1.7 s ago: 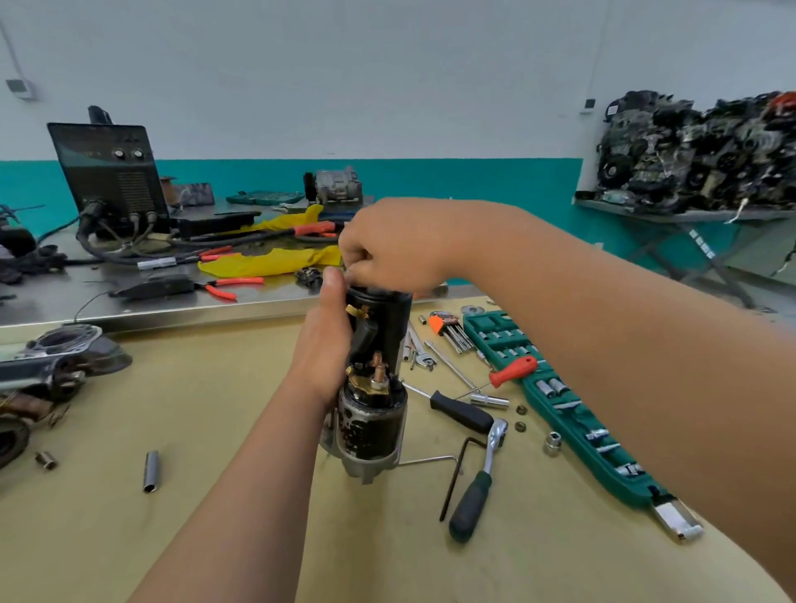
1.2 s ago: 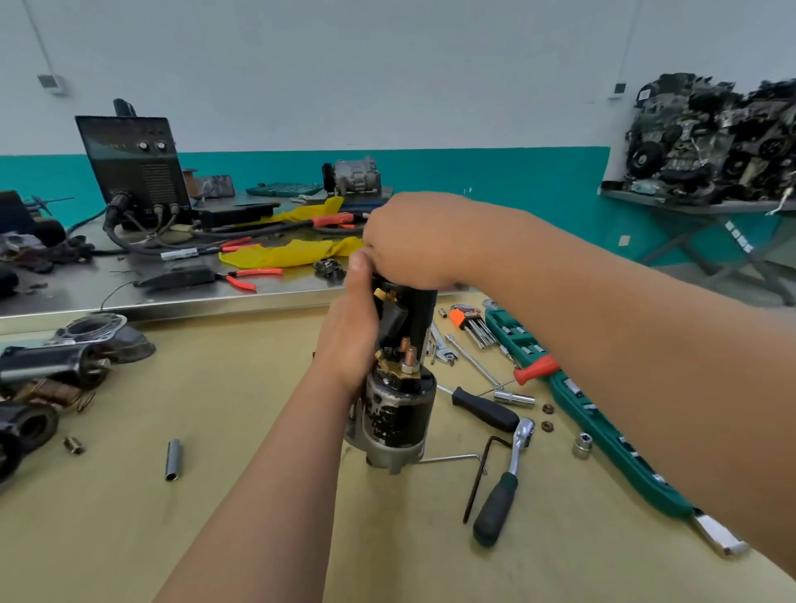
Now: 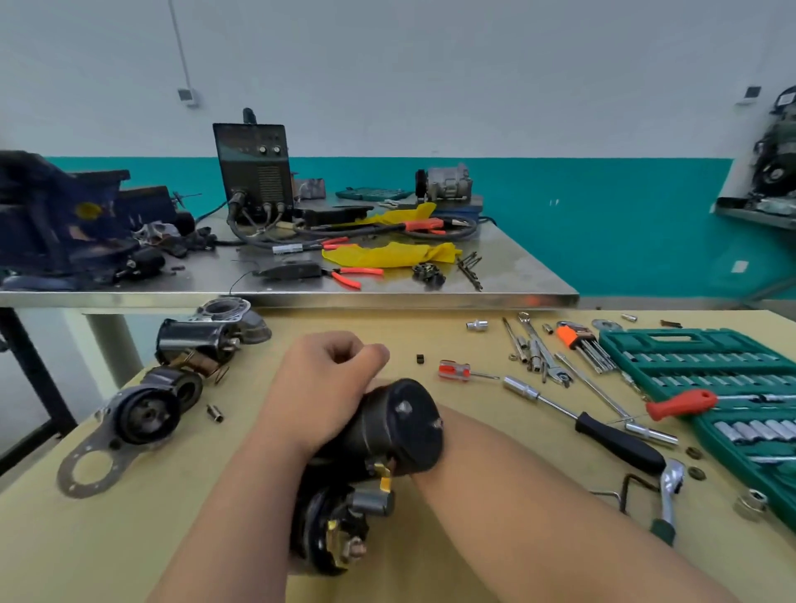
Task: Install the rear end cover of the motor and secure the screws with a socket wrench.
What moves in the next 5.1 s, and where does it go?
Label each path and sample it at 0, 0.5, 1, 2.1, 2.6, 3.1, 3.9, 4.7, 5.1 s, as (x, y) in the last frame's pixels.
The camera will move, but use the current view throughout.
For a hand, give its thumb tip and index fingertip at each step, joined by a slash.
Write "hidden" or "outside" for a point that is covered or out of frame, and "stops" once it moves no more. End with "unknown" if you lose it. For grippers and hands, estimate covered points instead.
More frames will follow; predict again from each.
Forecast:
black and silver starter motor: (361, 466) (358, 487) (310, 483) (405, 456) (406, 456) (407, 454) (390, 464) (383, 469) (380, 478)
slim chrome deep socket: hidden hidden (381, 339) (480, 360) (472, 361) (475, 365) (475, 351) (491, 386) (493, 426)
ratchet wrench with green and black grip: (667, 510) (667, 510) (667, 510) (667, 510) (667, 510) (667, 510) (658, 541) (639, 395) (644, 441)
black-handled socket driver: (587, 425) (587, 425) (587, 425) (587, 425) (587, 425) (587, 425) (587, 425) (491, 331) (504, 368)
left hand: (384, 347)/(371, 372) (346, 337)/(366, 377) (384, 437)/(383, 371) (472, 399)/(457, 358) (468, 399)/(456, 360) (472, 400)/(459, 363) (458, 382)/(447, 361) (468, 401)/(452, 380) (489, 433)/(448, 412)

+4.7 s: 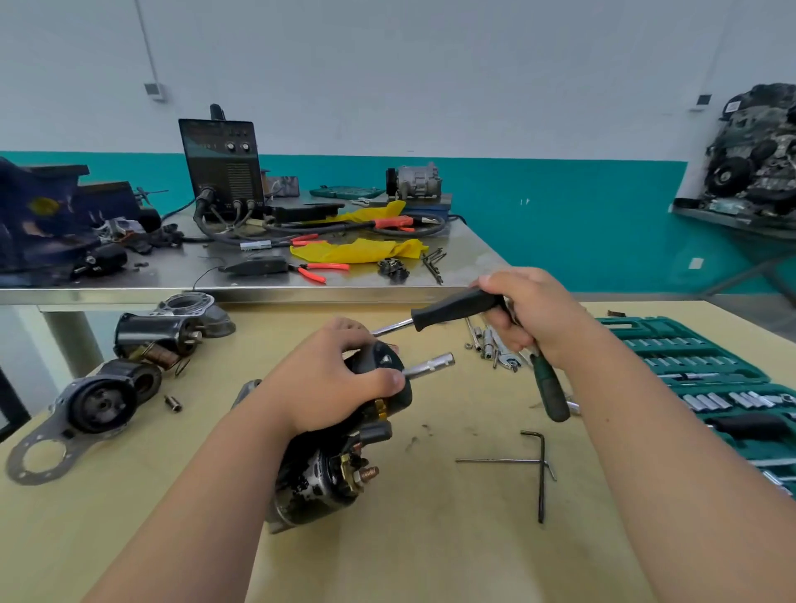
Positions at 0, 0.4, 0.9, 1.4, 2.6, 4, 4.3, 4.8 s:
black and silver starter motor: (323, 441) (325, 453) (321, 452) (283, 444) (287, 448) (294, 480) stops
slim chrome deep socket: (429, 366) (437, 404) (428, 403) (390, 366) (389, 374) (409, 459) (399, 465) (408, 456)
ratchet wrench with green and black grip: (537, 363) (544, 404) (560, 434) (474, 450) (455, 447) (447, 551) (441, 567) (469, 561)
black-handled socket driver: (429, 316) (432, 348) (423, 362) (433, 400) stops
left hand: (400, 376)/(393, 361) (424, 407)/(394, 393) (414, 404)/(389, 389) (349, 372)/(357, 365) (352, 374)/(360, 369) (393, 448)/(374, 436) (398, 454)/(384, 435) (404, 475)/(376, 442)
right hand: (478, 277)/(468, 298) (505, 318)/(480, 335) (523, 360)/(500, 366) (440, 365)/(417, 360) (422, 353)/(392, 366) (444, 476)/(404, 450) (441, 487)/(405, 471) (429, 491)/(426, 456)

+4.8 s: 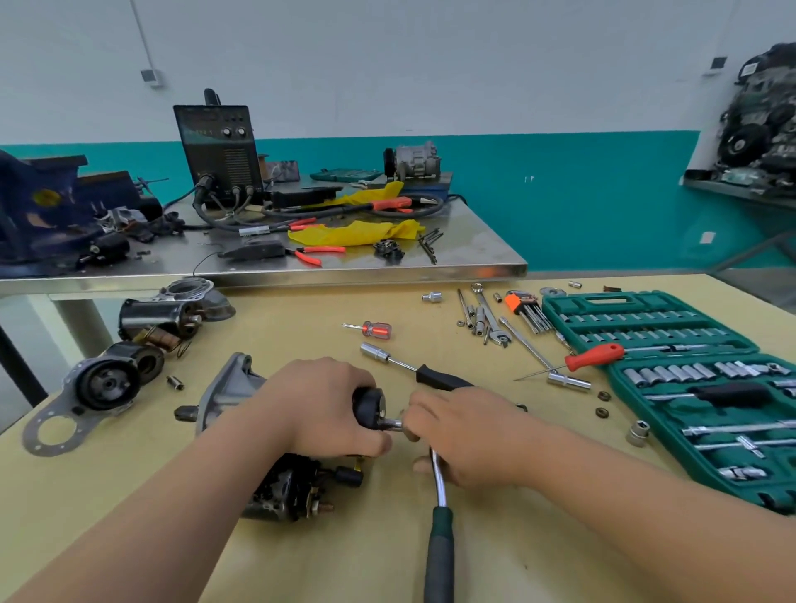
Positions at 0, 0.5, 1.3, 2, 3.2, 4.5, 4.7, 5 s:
black and silver starter motor: (286, 448) (268, 454) (258, 449) (251, 458) (239, 466) stops
slim chrome deep socket: (393, 425) (387, 424) (376, 421) (370, 434) (369, 443) (372, 447) (363, 441) (365, 456)
ratchet wrench with green and black grip: (440, 516) (428, 530) (426, 472) (423, 460) (413, 406) (404, 375) (411, 402) (404, 410)
left hand: (385, 441)/(362, 413) (372, 443)/(359, 406) (368, 441)/(351, 406) (362, 448)/(341, 423) (350, 451)/(329, 426) (344, 450)/(325, 428) (338, 442)/(328, 420) (348, 451)/(334, 427)
right hand: (413, 457)/(410, 426) (391, 449)/(388, 419) (380, 403)/(382, 409) (374, 411)/(384, 417) (357, 404)/(359, 409) (352, 398)/(355, 410) (347, 413)/(356, 414) (354, 423)/(371, 449)

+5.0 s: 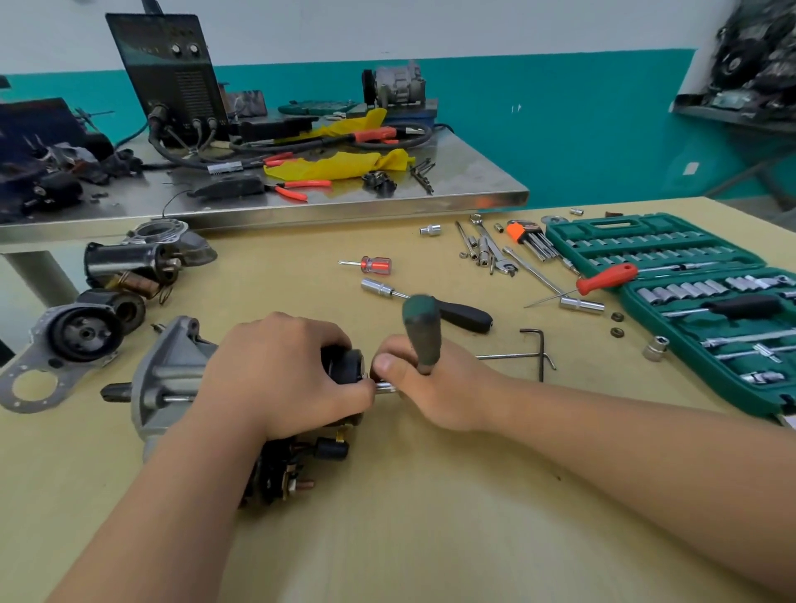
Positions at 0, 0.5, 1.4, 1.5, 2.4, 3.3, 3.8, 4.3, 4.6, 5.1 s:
black and silver starter motor: (246, 408) (247, 410) (257, 411) (257, 412) (240, 420) (228, 425) (223, 427) (216, 429) stops
ratchet wrench with green and black grip: (423, 338) (429, 326) (467, 458) (477, 464) (448, 410) (435, 435) (438, 371) (404, 313) (439, 484) (406, 319)
left hand: (370, 381)/(349, 361) (369, 381)/(351, 354) (341, 330)/(337, 355) (342, 329)/(340, 355) (398, 393)/(381, 386) (384, 393)/(370, 394) (388, 390)/(363, 397) (381, 384)/(357, 395) (376, 391)/(359, 394) (383, 391)/(355, 400)
right hand: (371, 355)/(389, 381) (375, 369)/(381, 381) (405, 381)/(384, 364) (410, 384)/(389, 368) (375, 390)/(380, 362) (378, 392)/(369, 345) (354, 385)/(360, 348) (366, 349)/(372, 398) (368, 431)/(337, 362) (363, 381)/(363, 378)

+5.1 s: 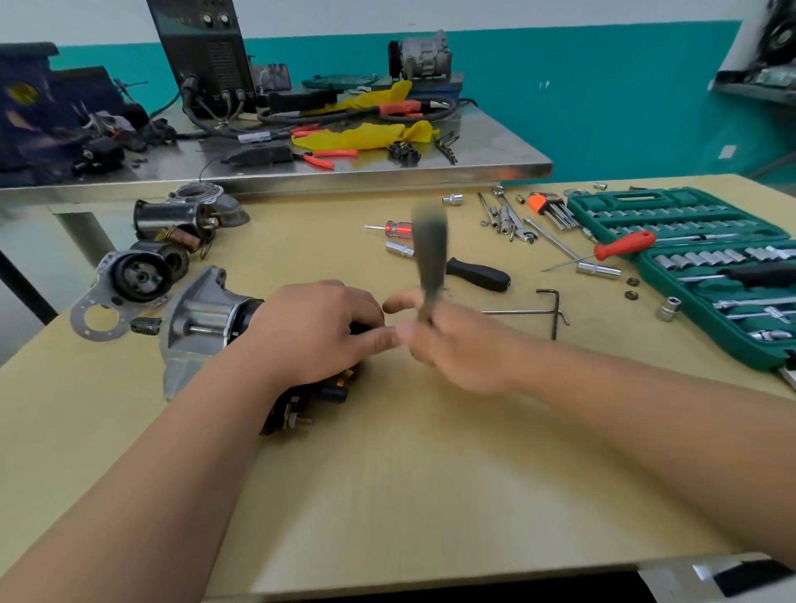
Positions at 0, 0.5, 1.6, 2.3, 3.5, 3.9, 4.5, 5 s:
black and silver starter motor: (259, 351) (253, 350) (248, 351) (246, 350) (242, 351) (261, 357) (259, 365) (258, 365)
slim chrome deep socket: (397, 335) (389, 336) (381, 337) (373, 338) (382, 339) (367, 342) stops
ratchet wrench with green and black grip: (430, 267) (420, 271) (416, 257) (429, 421) (412, 380) (408, 274) (388, 330) (417, 273)
left hand: (409, 326)/(381, 340) (399, 343)/(375, 341) (398, 343)/(367, 340) (400, 340)/(370, 339) (399, 345)/(362, 347) (373, 327)/(375, 342) (353, 315)/(374, 338) (346, 305)/(376, 322)
right hand: (390, 320)/(389, 321) (394, 304)/(385, 326) (379, 319)/(374, 311) (392, 363)/(366, 330) (383, 351)/(371, 311) (378, 335)/(375, 315) (375, 351)/(371, 351) (376, 323)/(385, 359)

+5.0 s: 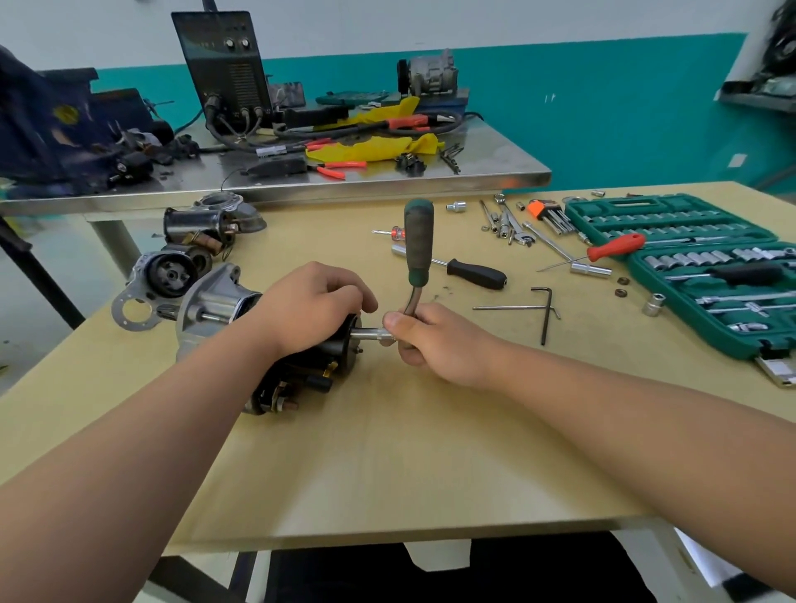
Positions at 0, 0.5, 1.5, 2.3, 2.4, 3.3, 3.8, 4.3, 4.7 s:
black and silver starter motor: (276, 346) (271, 350) (299, 348) (349, 335) stops
slim chrome deep socket: (369, 333) (360, 334) (476, 285) (490, 244) (484, 255) (583, 278) (586, 273) (588, 270) (602, 275)
ratchet wrench with green and black grip: (417, 267) (400, 353) (490, 341) (505, 313) (519, 322) (724, 263) (722, 279) (693, 291) (763, 277)
long red-handled screwdriver: (603, 251) (603, 251) (603, 251) (603, 251) (603, 251) (603, 251) (603, 251) (591, 243) (581, 250)
thick chrome deep socket: (591, 270) (591, 270) (591, 270) (591, 270) (591, 270) (591, 270) (591, 270) (646, 257) (692, 247)
left hand: (354, 295)/(380, 311) (332, 287)/(313, 311) (347, 277)/(323, 316) (469, 267)/(449, 232) (505, 250)/(482, 246) (566, 265)/(571, 272) (574, 247)/(589, 250) (586, 250)/(572, 247) (628, 218)/(625, 245)
right hand: (380, 313)/(388, 345) (379, 335)/(389, 349) (493, 306)/(470, 267) (500, 279)/(487, 226) (494, 285)/(488, 232) (672, 253)/(665, 267) (682, 270)/(694, 280) (679, 273)/(674, 248) (610, 271)/(603, 241)

